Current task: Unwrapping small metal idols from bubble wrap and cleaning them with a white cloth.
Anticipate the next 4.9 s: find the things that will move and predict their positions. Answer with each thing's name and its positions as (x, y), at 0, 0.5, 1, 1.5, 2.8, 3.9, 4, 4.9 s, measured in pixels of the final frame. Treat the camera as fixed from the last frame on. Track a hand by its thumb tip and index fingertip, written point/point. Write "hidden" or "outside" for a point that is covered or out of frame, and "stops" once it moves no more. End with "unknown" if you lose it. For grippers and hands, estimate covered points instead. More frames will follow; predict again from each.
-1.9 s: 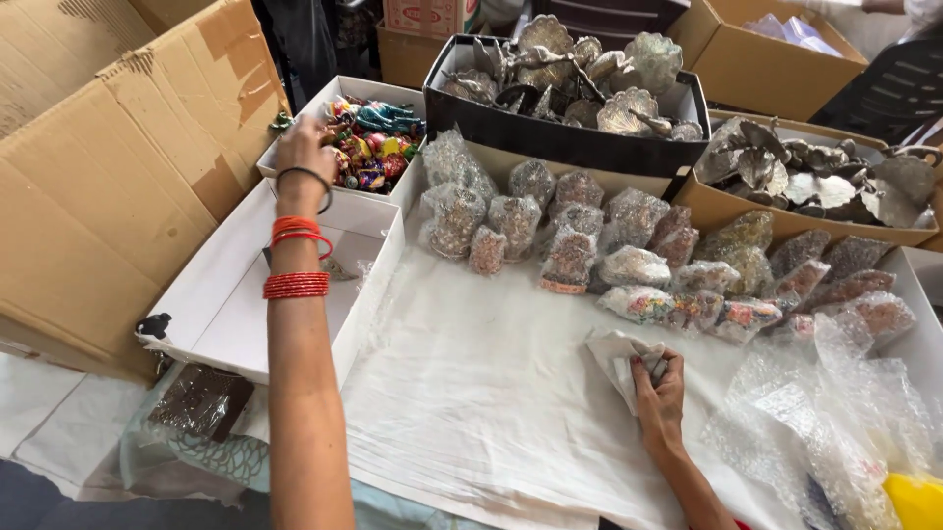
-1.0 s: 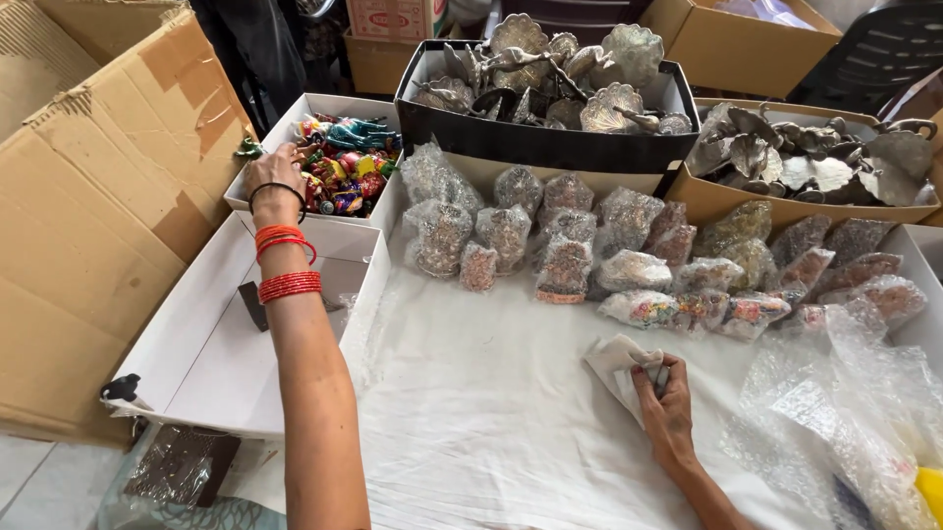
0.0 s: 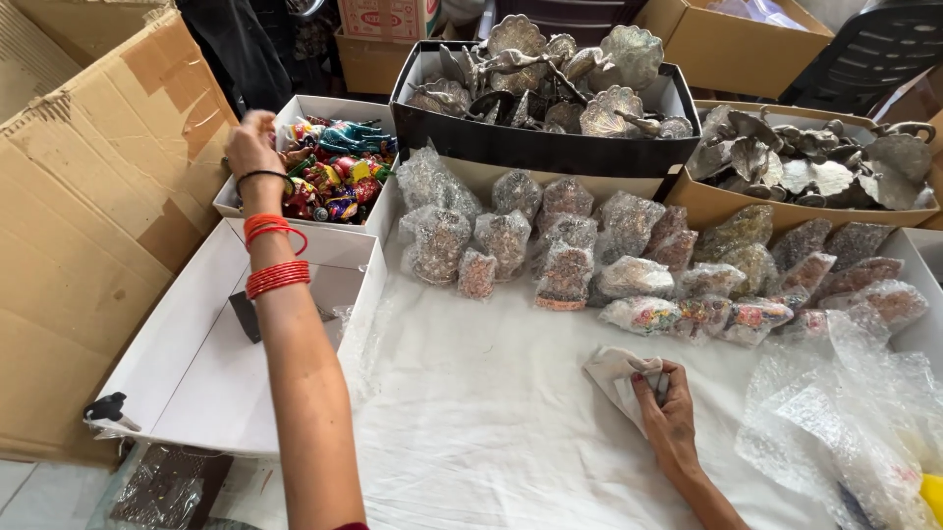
white cleaning cloth: (619, 374) (617, 374) (766, 353) (621, 381) (601, 385) (663, 355) (628, 371) (653, 369)
small copper idol: hidden (522, 168) (650, 360) (630, 377) (622, 372) (648, 415) (645, 398) (658, 422)
left hand: (262, 129)/(272, 114) (490, 180)/(497, 136) (623, 359)/(636, 335) (590, 361)/(617, 367) (577, 366)/(624, 359) (601, 376)/(653, 380) (594, 367)/(645, 369) (607, 379)/(661, 384)
right hand: (638, 377)/(643, 369) (635, 375)/(647, 356) (761, 380)/(771, 371) (645, 420)/(628, 385) (631, 430)/(616, 389) (663, 402)/(688, 356) (642, 412)/(654, 368) (671, 396)/(671, 370)

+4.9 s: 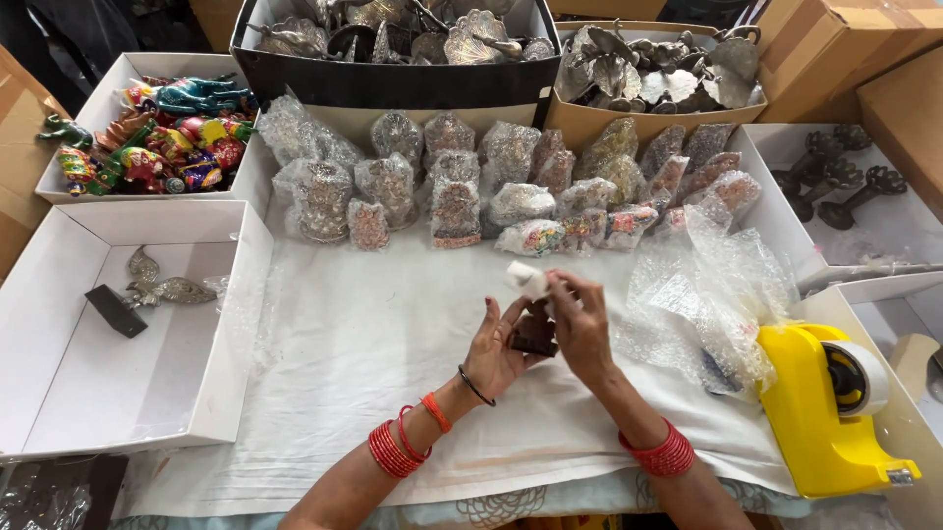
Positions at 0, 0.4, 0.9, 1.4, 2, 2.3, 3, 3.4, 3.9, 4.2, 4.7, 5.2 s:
white cleaning cloth: (528, 280) (486, 318) (530, 274) (485, 318) (490, 318) (498, 300) (490, 340) (489, 346) (491, 348) (495, 352) (487, 351) (500, 348)
small copper idol: (536, 327) (511, 293) (533, 335) (506, 306) (510, 307) (509, 319) (493, 304) stops
left hand: (484, 297)/(538, 293) (457, 288)/(514, 282) (488, 300)/(540, 296) (456, 289)/(517, 290) (459, 292)/(517, 289) (456, 294)/(514, 290) (443, 288)/(494, 274) (442, 287)/(500, 275) (456, 294)/(501, 276) (451, 291)/(494, 273) (462, 295)/(498, 275) (462, 296)/(490, 271)
right hand: (547, 302)/(542, 278) (512, 344)/(494, 322) (560, 304)/(550, 275) (509, 352)/(485, 331) (520, 343)/(499, 317) (520, 333)/(499, 320) (510, 352)/(498, 346) (511, 360)/(490, 352) (508, 362)/(490, 343) (513, 360)/(491, 338) (506, 363)/(491, 345) (518, 350)/(506, 338)

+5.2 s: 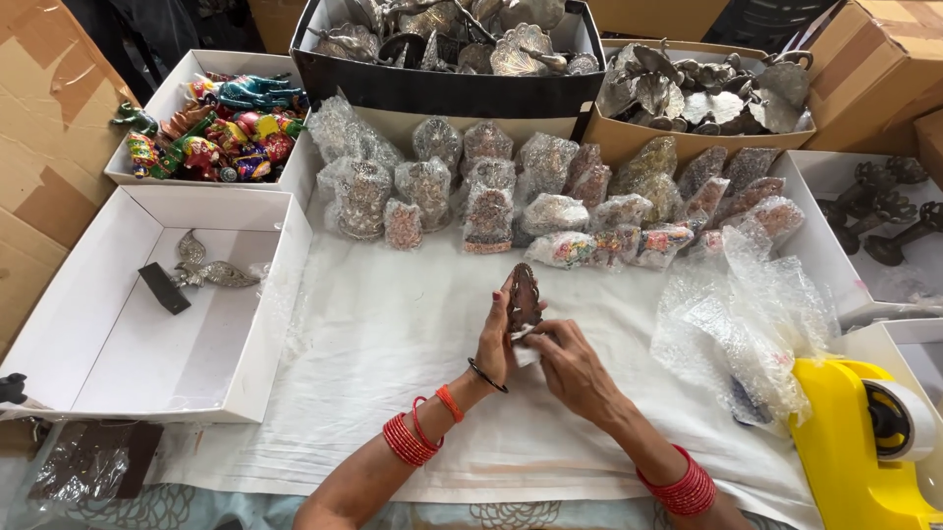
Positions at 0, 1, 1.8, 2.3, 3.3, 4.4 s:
white cleaning cloth: (525, 349) (520, 349) (534, 333) (559, 309) (521, 328) (542, 311)
small copper idol: (523, 302) (525, 303) (522, 301) (524, 303) (538, 305) (538, 328)
left hand: (492, 293)/(520, 272) (501, 300)/(520, 271) (497, 295)/(517, 269) (496, 291)/(518, 269) (493, 290)/(537, 282) (530, 301)/(551, 294)
right hand: (542, 352)/(531, 339) (535, 353)/(519, 339) (545, 343)/(534, 339) (578, 317)/(566, 309) (540, 364)/(517, 335) (563, 336)/(547, 317)

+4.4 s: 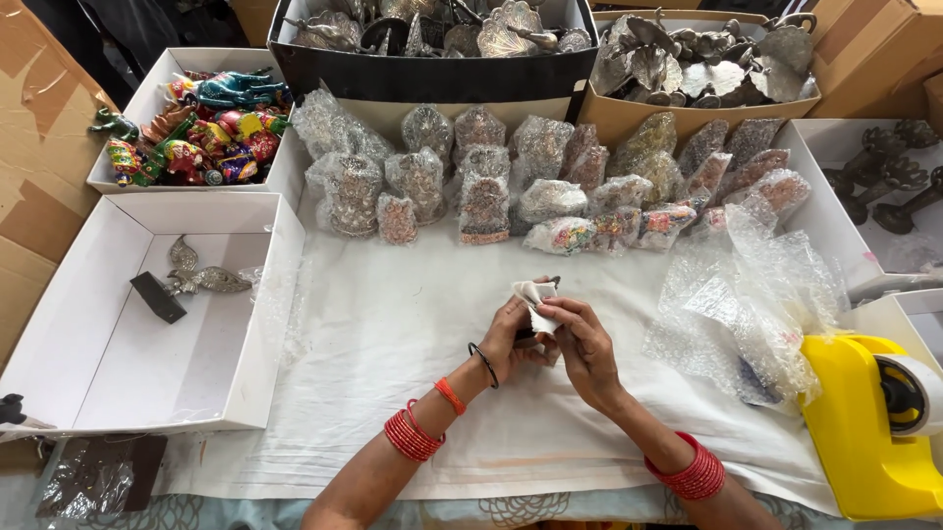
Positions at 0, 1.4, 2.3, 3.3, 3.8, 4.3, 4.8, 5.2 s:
white cleaning cloth: (535, 302) (512, 326) (529, 330) (541, 338) (548, 330) (515, 331) (530, 313) (500, 324)
small copper idol: (533, 318) (549, 298) (553, 299) (556, 300) (520, 291) (545, 292) (508, 284) (550, 296)
left hand: (524, 291)/(545, 282) (504, 287)/(558, 292) (517, 294)/(559, 286) (523, 296)/(564, 282) (486, 283)/(525, 267) (498, 292)/(549, 289) (457, 283)/(511, 267) (503, 290)/(557, 291)
right hand: (558, 326)/(541, 307) (533, 348)/(516, 324) (547, 342)/(531, 315) (552, 345)/(537, 316) (563, 334)/(545, 311) (527, 357)/(512, 312) (548, 333)/(527, 311) (531, 349)/(513, 322)

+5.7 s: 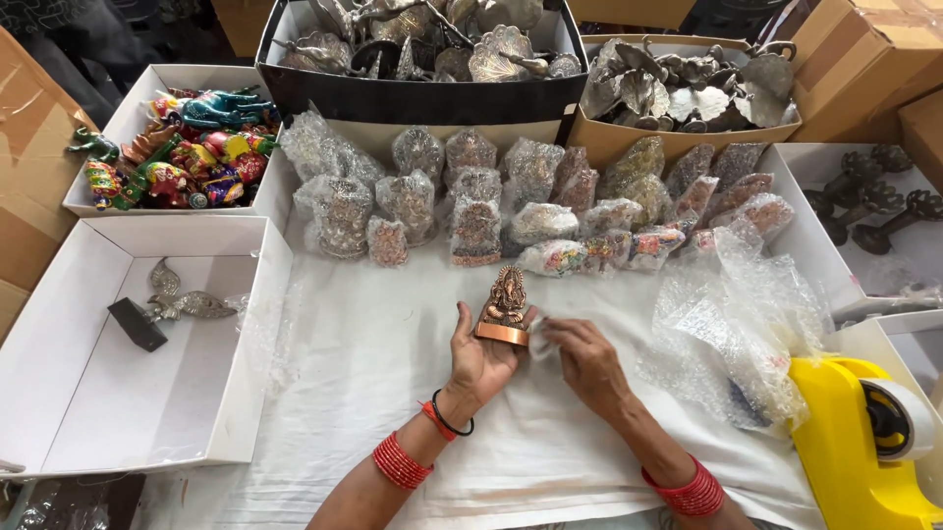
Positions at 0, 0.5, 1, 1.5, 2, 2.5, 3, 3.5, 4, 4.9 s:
white cleaning cloth: (538, 336) (509, 348) (514, 357) (526, 346) (516, 359) (533, 326) (554, 338) (540, 329) (515, 347) (521, 351)
small copper idol: (505, 308) (544, 315) (542, 316) (522, 314) (530, 319) (532, 325) (555, 371) (544, 341) (537, 331) (542, 337)
left hand: (457, 302)/(508, 290) (501, 315)/(544, 310) (497, 304)/(546, 317) (487, 302)/(535, 303) (485, 310)/(540, 310) (488, 306)/(546, 309) (511, 317)/(575, 336) (502, 315)/(553, 320) (491, 311)/(553, 317) (503, 312)/(565, 331)
right hand: (558, 345)/(539, 339) (534, 372)/(514, 340) (542, 367)/(520, 344) (547, 353)/(532, 335) (538, 367)/(518, 351) (566, 336)/(558, 312) (581, 331)/(563, 309) (559, 343)/(552, 326) (554, 369)/(527, 351) (543, 370)/(532, 344)

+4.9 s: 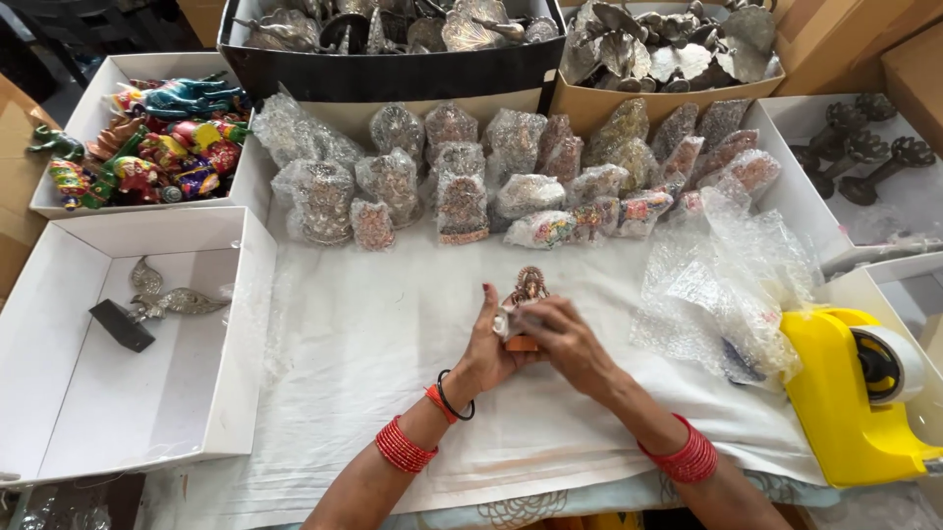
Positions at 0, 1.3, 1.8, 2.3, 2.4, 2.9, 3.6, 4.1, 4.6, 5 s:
white cleaning cloth: (505, 322) (541, 297) (539, 298) (539, 299) (527, 310) (532, 306) (513, 316) (512, 302) (514, 295) (527, 293)
small copper idol: (526, 306) (537, 340) (536, 341) (537, 345) (535, 339) (536, 342) (521, 316) (526, 324) stops
left hand: (484, 285)/(549, 299) (502, 299)/(553, 310) (501, 304)/(539, 305) (507, 308)/(544, 305) (499, 304)/(544, 309) (500, 305)/(545, 310) (481, 295)/(527, 293) (487, 302)/(528, 300) stops
right hand: (529, 338)/(516, 314) (564, 298)/(547, 278) (564, 302)/(548, 280) (566, 303)/(545, 287) (560, 308)/(532, 300) (562, 305)/(542, 290) (536, 330)/(515, 319) (549, 317)/(527, 308) (540, 325)/(530, 304) (566, 308)/(539, 289)

